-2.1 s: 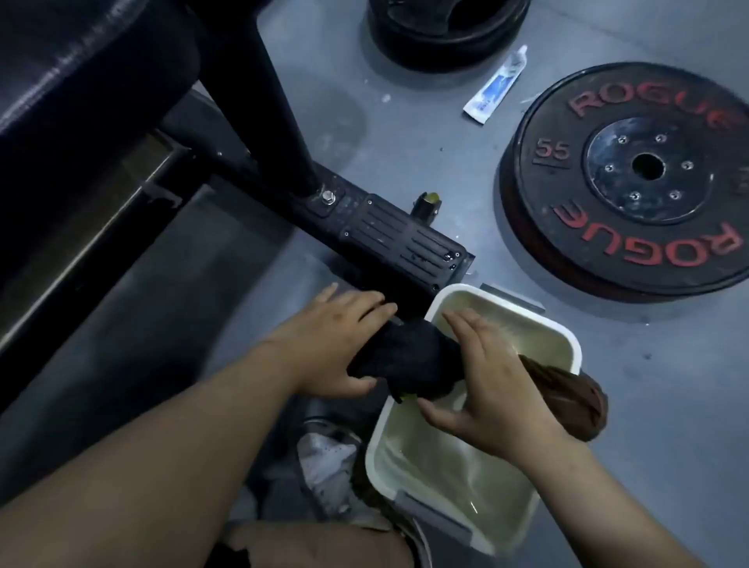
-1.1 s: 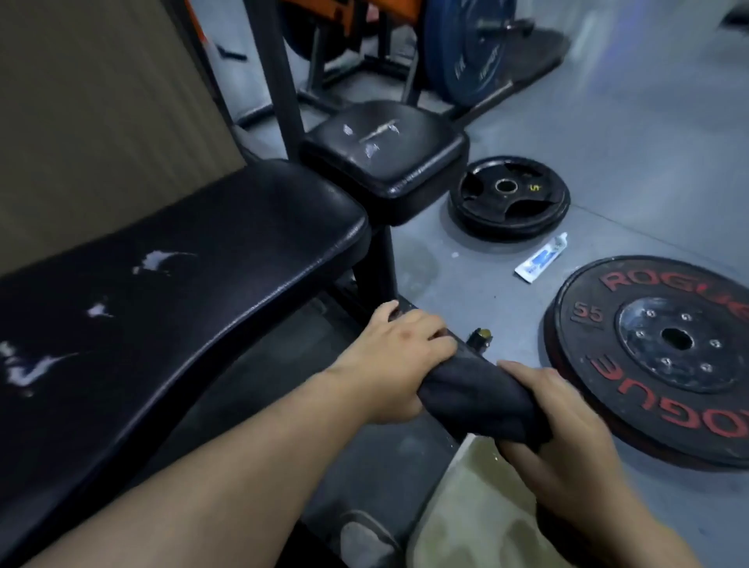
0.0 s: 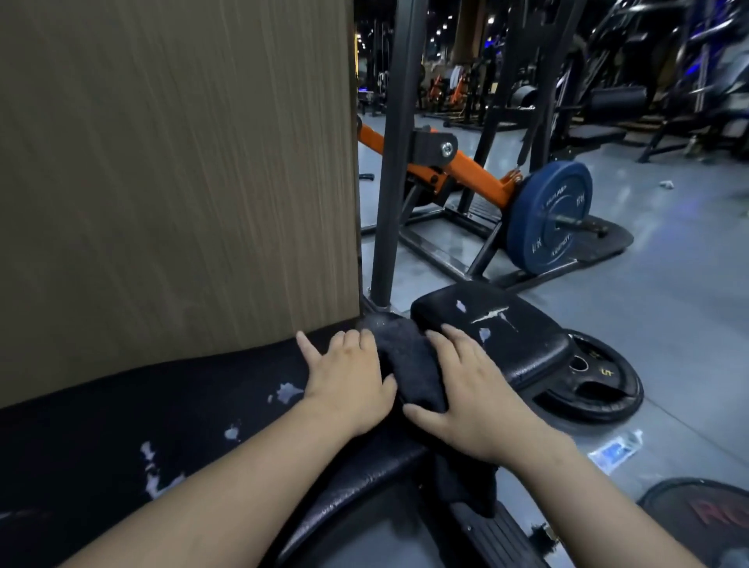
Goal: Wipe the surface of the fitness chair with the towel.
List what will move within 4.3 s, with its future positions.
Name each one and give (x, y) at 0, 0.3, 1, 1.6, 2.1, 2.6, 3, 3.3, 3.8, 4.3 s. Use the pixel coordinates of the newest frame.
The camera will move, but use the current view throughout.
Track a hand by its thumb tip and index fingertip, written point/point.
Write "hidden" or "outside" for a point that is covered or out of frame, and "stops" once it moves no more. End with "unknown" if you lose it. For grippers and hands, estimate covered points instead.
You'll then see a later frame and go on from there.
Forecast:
dark gray towel with yellow lining: (421, 381) (420, 391) (500, 366) (468, 357) (459, 334) (541, 349) (472, 370) (435, 330) (439, 339) (451, 315)
left hand: (394, 366)/(363, 322) (381, 374)/(356, 336) (430, 401)/(388, 338) (435, 400)/(385, 335) (438, 397)/(386, 335) stops
right hand: (404, 407)/(424, 338) (384, 388)/(383, 336) (482, 348)/(482, 305) (427, 337)/(428, 298) (434, 310)/(435, 290) (532, 329)/(527, 306) (448, 351)/(430, 325) (405, 312)/(395, 301) (397, 325)/(394, 297) (415, 293)/(431, 291)

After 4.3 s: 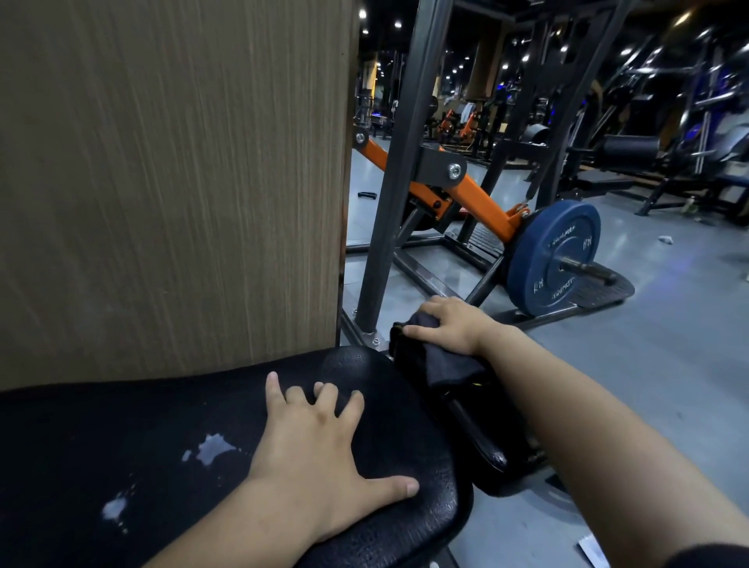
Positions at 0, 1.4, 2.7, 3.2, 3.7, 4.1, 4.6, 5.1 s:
dark gray towel with yellow lining: (442, 361) (563, 434) (432, 388) (383, 435) (347, 454) (259, 491) (68, 559) outside
left hand: (418, 480)/(360, 378) (423, 484)/(358, 389) (417, 480)/(351, 391) (292, 470)/(263, 382) outside/(78, 433) outside outside unknown
right hand: (402, 329)/(422, 328) (550, 419)/(569, 373) (407, 378)/(403, 330) (360, 416)/(338, 359) (302, 440)/(314, 368) (199, 468)/(231, 386) outside/(50, 431) outside

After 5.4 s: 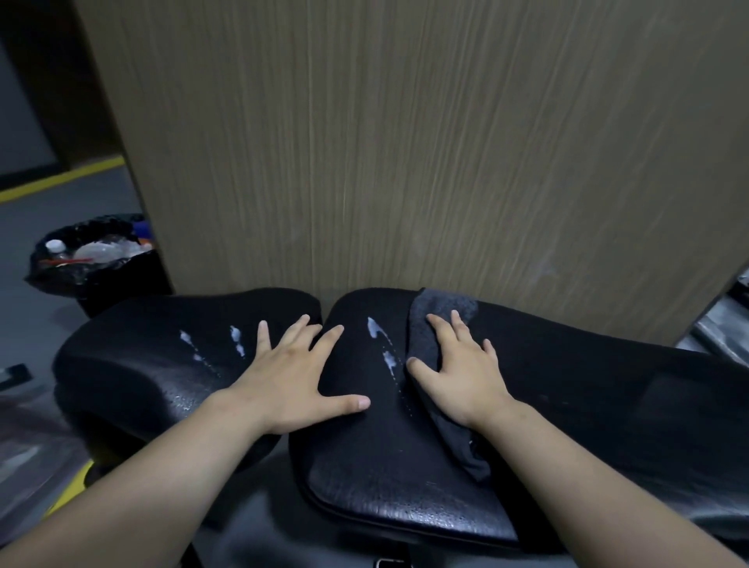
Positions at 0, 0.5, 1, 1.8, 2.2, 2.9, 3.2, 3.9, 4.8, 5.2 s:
dark gray towel with yellow lining: (442, 377) (359, 348) (340, 399) (351, 449) (478, 469) outside (709, 473) (414, 379) (352, 296) (342, 290)
left hand: (366, 399)/(339, 320) (326, 400)/(301, 312) (295, 407)/(280, 315) (295, 371)/(300, 336) (397, 390)/(388, 344) (521, 419)/(489, 367) (499, 401)/(473, 356) (340, 353)/(327, 330) (364, 341)/(351, 316) (367, 343)/(355, 313)
right hand: (409, 355)/(428, 310) (318, 327)/(347, 292) (310, 378)/(325, 316) (321, 420)/(355, 347) (454, 433)/(470, 362) outside (663, 425)/(682, 375) (381, 356)/(373, 299) (376, 296)/(357, 272) (360, 296)/(340, 278)

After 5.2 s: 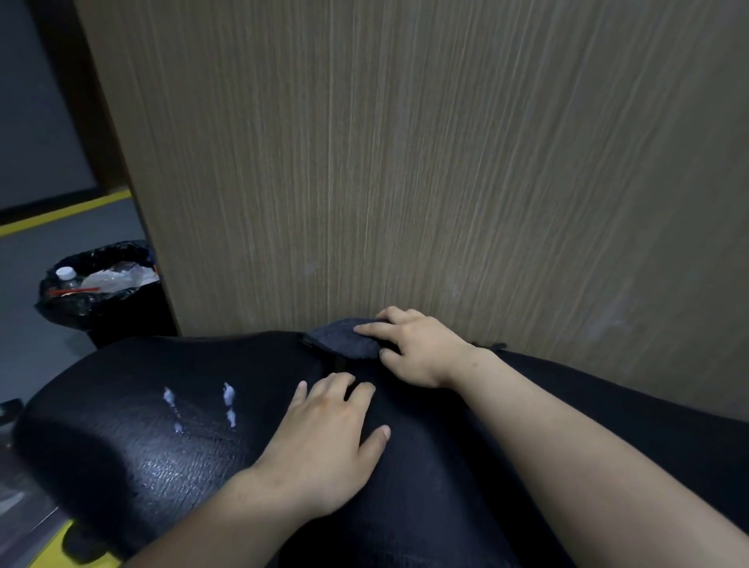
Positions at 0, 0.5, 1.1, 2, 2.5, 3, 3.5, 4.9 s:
dark gray towel with yellow lining: (360, 340) (412, 334) (478, 339) (732, 410) (725, 419) outside outside outside
left hand: (389, 418)/(375, 374) (454, 418)/(422, 370) (482, 414)/(452, 372) (536, 435)/(503, 389) (578, 445)/(543, 392) (583, 448)/(553, 392) (689, 505)/(591, 393) outside
right hand: (382, 348)/(358, 324) (420, 335)/(409, 314) (491, 348)/(485, 330) (609, 373)/(590, 357) (720, 396)/(706, 392) (724, 407)/outside (702, 430)/(680, 399) outside

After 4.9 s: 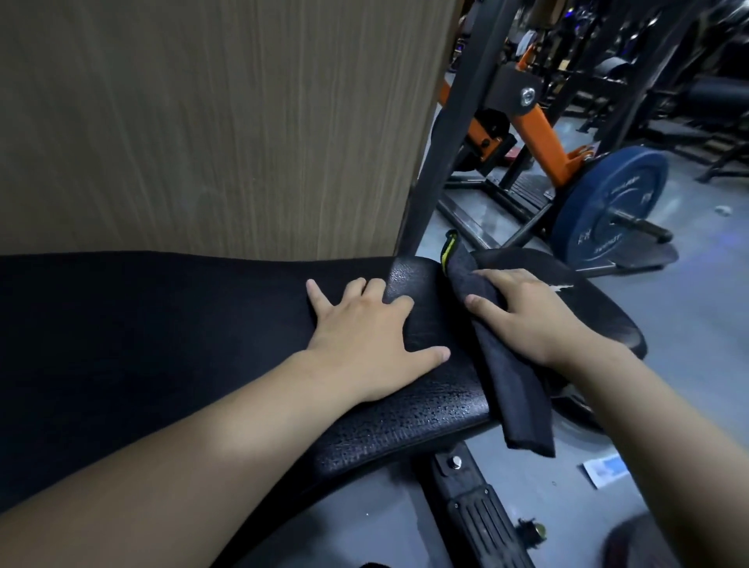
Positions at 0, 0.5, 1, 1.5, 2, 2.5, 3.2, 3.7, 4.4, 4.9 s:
dark gray towel with yellow lining: (501, 349) (495, 384) (324, 465) (204, 529) outside outside outside outside hidden outside
left hand: (450, 347)/(412, 302) (377, 400)/(346, 337) (86, 516)/(125, 404) outside outside unknown
right hand: (466, 294)/(472, 270) (509, 380)/(509, 349) (349, 529)/(317, 391) outside/(183, 427) outside outside unknown

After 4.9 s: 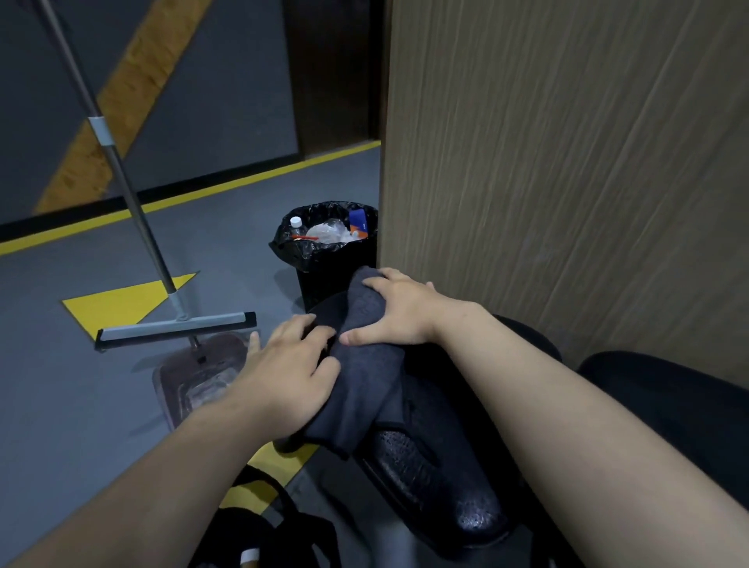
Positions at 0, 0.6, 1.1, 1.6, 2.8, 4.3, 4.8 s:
dark gray towel with yellow lining: (363, 365) (534, 444) (423, 455) (364, 356) (542, 393) (354, 319) (315, 357)
left hand: (331, 350)/(337, 325) (395, 377)/(401, 343) (366, 378)/(370, 339) (370, 386)/(355, 324) (394, 373)/(379, 327) (265, 339)/(271, 307) (262, 338)/(270, 308)
right hand: (340, 338)/(366, 279) (522, 421)/(506, 336) (386, 414)/(419, 328) (363, 330)/(382, 296) (508, 348)/(518, 332) (333, 324)/(309, 280) (266, 341)/(299, 296)

